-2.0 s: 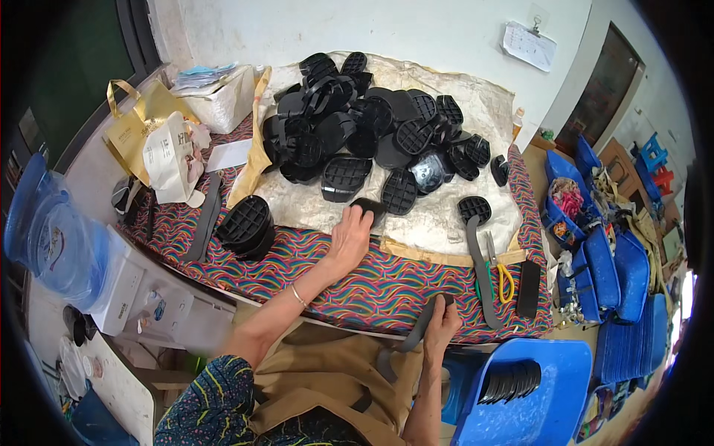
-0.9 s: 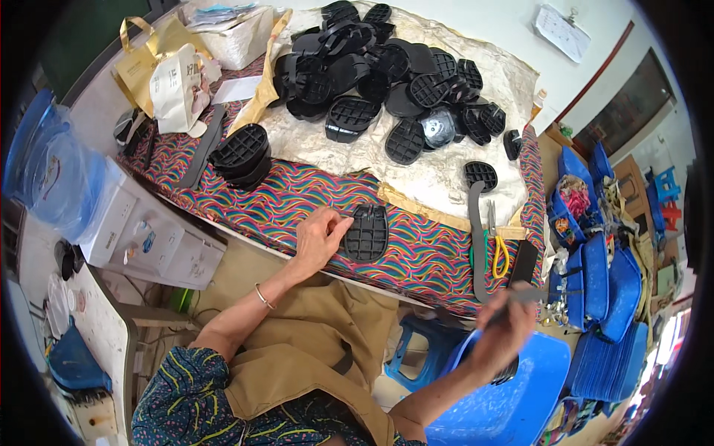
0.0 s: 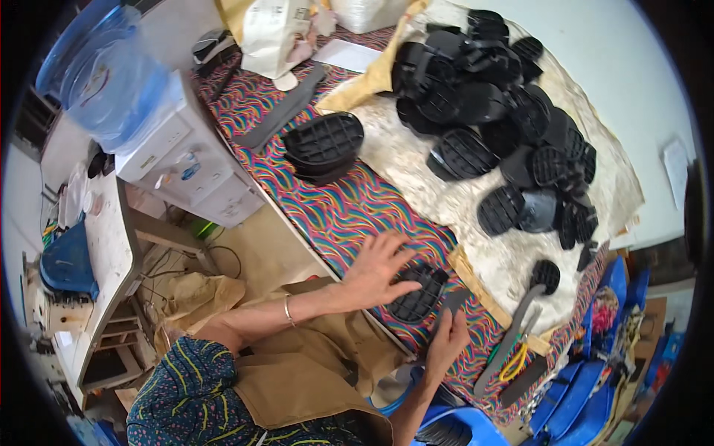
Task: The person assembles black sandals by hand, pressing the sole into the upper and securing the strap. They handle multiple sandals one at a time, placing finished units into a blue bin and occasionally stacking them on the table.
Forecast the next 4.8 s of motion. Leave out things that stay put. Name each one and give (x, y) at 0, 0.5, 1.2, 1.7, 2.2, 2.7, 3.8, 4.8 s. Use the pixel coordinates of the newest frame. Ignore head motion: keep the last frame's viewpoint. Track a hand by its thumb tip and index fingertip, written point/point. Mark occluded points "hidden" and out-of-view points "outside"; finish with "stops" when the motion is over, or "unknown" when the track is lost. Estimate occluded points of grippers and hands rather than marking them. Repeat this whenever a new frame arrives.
black plastic sole piece: (416, 291) (410, 290) (420, 312) (422, 323) (423, 312) (429, 305) (400, 295) (392, 302)
dark gray wrapping strip: (442, 320) (436, 329) (436, 335) (432, 341) (426, 340) (419, 343) (411, 305) (402, 328)
left hand: (415, 285)/(413, 254) (413, 283)/(423, 254) (431, 304)/(439, 295) (432, 313)/(440, 305) (433, 298)/(442, 291) (440, 289)/(449, 282) (406, 307)/(393, 280) (388, 319)/(408, 295)
right hand: (449, 311)/(442, 317) (454, 306)/(446, 308) (443, 325)/(449, 309) (440, 333)/(452, 317) (428, 341)/(433, 324) (418, 347)/(417, 334) (411, 323)/(425, 302) (421, 341)/(436, 326)

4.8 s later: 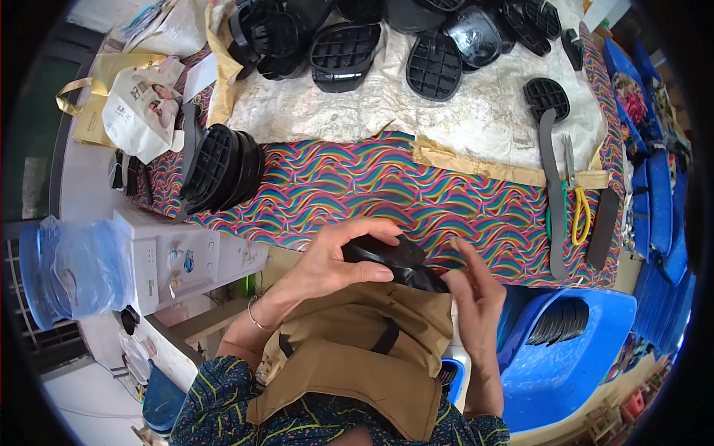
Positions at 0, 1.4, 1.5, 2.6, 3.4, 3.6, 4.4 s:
black plastic sole piece: (382, 256) (382, 249) (382, 249) (369, 300) (367, 305) (373, 296) (427, 277)
dark gray wrapping strip: (415, 274) (419, 266) (420, 265) (428, 300) (407, 262) (414, 251) (440, 230)
left hand: (388, 277)/(396, 237) (382, 274)/(385, 223) (383, 273)/(386, 219) (382, 311)/(414, 294) (370, 285)/(359, 236) (375, 274)/(362, 220) (426, 266)/(429, 224)
right hand: (449, 273)/(459, 244) (422, 264)/(422, 264) (422, 262)/(422, 263) (472, 293)/(486, 278) (436, 318)/(449, 303) (428, 313)/(437, 302) (449, 296)/(426, 277)

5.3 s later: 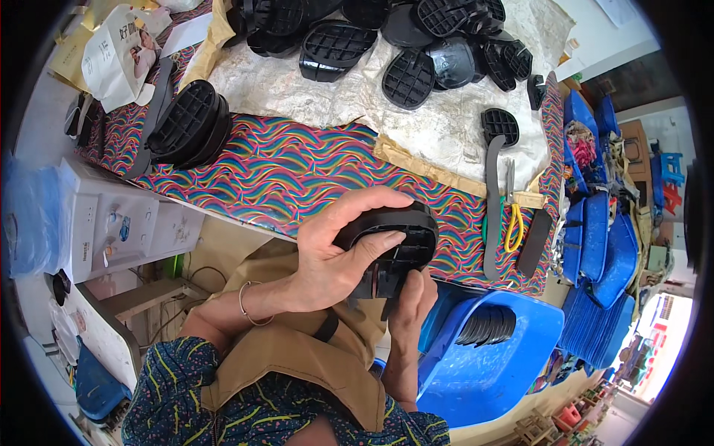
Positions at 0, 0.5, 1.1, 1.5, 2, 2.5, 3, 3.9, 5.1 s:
black plastic sole piece: (388, 252) (390, 263) (387, 250) (382, 233) (396, 251) (413, 231) (446, 240) (405, 242) (378, 268)
dark gray wrapping strip: (402, 216) (405, 226) (401, 214) (388, 198) (393, 195) (424, 178) (462, 193) (418, 195) (387, 225)
left hand: (395, 235)/(399, 200) (400, 245)/(406, 212) (398, 235)/(407, 202) (390, 221)/(392, 181) (338, 182)/(401, 176) (352, 224)/(386, 213) (400, 240)/(411, 226) (395, 210)/(401, 189) (388, 270)/(416, 202)
right hand: (415, 269)/(403, 241) (426, 262)/(424, 234) (412, 259)/(418, 228) (401, 256)/(411, 223) (444, 239)/(423, 227) (462, 242)/(463, 210) (483, 256)/(486, 225) (446, 238)/(440, 209) (413, 240)/(406, 226)

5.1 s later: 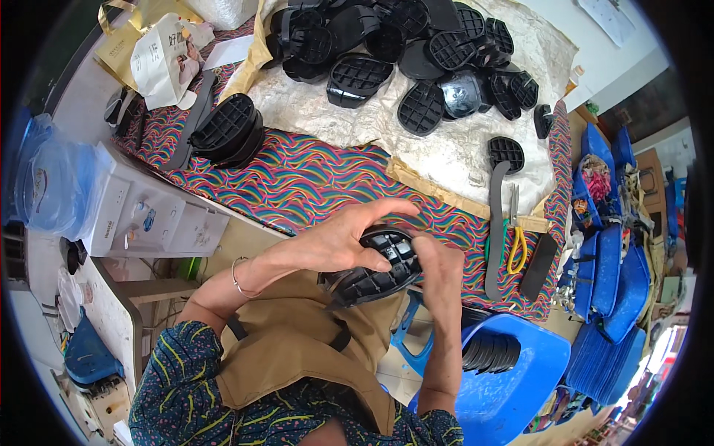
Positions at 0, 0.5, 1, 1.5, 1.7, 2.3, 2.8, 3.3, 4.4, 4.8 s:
black plastic sole piece: (379, 268) (385, 252) (391, 244) (398, 238) (393, 242) (388, 239) (393, 235) (393, 231) (397, 239) (388, 230)
dark gray wrapping strip: (390, 230) (395, 216) (400, 227) (406, 236) (396, 238) (389, 237) (399, 231) (398, 225) (405, 235) (393, 227)
left hand: (388, 268)/(417, 211) (392, 255)/(409, 198) (393, 253)/(409, 204) (381, 243)/(407, 205) (382, 239)/(404, 205) (392, 246)/(395, 206) (381, 234)/(392, 213) (381, 228)/(381, 212) (369, 235)/(390, 220) (371, 225)/(398, 215)
right hand: (413, 245)/(409, 234) (421, 245)/(424, 223) (415, 242)/(421, 216) (420, 256)/(435, 233) (401, 254)/(407, 226) (388, 250)/(393, 223) (393, 244)/(403, 222) (395, 239)/(405, 218) (396, 235)/(406, 245) (404, 222)/(402, 238)

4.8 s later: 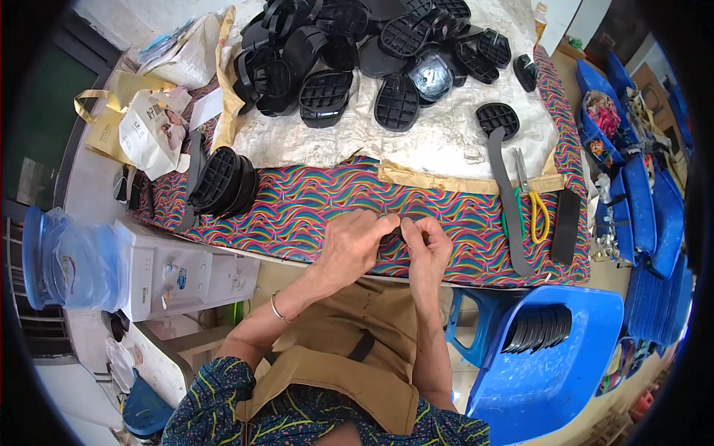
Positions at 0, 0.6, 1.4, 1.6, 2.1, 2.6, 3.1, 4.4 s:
black plastic sole piece: (393, 235) (406, 232) (405, 232) (402, 235) (367, 221) (393, 232) (412, 212) (367, 245)
dark gray wrapping strip: (397, 231) (410, 228) (408, 227) (405, 227) (372, 216) (394, 184) (411, 161) (374, 207)
left hand: (375, 235)/(396, 219) (384, 234)/(397, 218) (396, 236)/(402, 217) (390, 234)/(400, 216) (357, 224)/(370, 210) (349, 259)/(377, 263) (357, 215)/(378, 203) (344, 216)/(365, 212)
right hand: (408, 223)/(410, 239) (418, 220)/(420, 240) (417, 237)/(420, 233) (413, 236)/(414, 238) (409, 247)/(402, 266) (434, 223)/(410, 217) (456, 229)/(440, 203) (413, 230)/(397, 222)

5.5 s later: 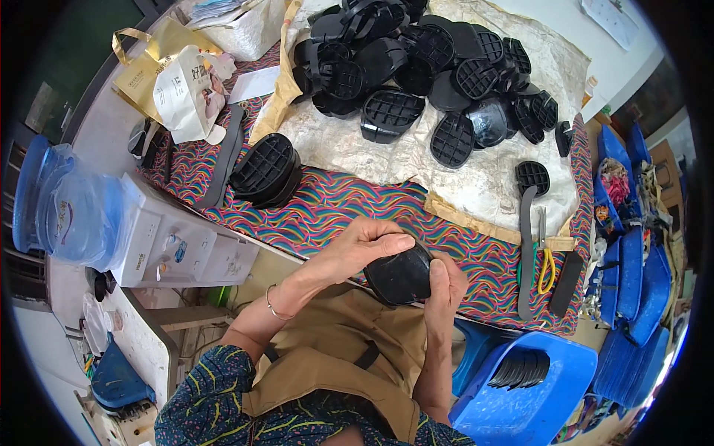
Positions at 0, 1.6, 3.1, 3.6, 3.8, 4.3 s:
black plastic sole piece: (398, 271) (416, 242) (262, 156) stops
dark gray wrapping strip: (422, 246) (417, 200) (281, 169) stops
left hand: (406, 246)/(414, 249) (401, 200)/(426, 198) (255, 111)/(249, 102) (240, 158)/(226, 150) (238, 155)/(227, 147) (186, 157)/(176, 148)
right hand: (435, 261)/(421, 257) (459, 241)/(445, 220) (438, 253)/(439, 243) (440, 252)/(440, 242) (439, 254)/(440, 245) (525, 247)/(535, 239)

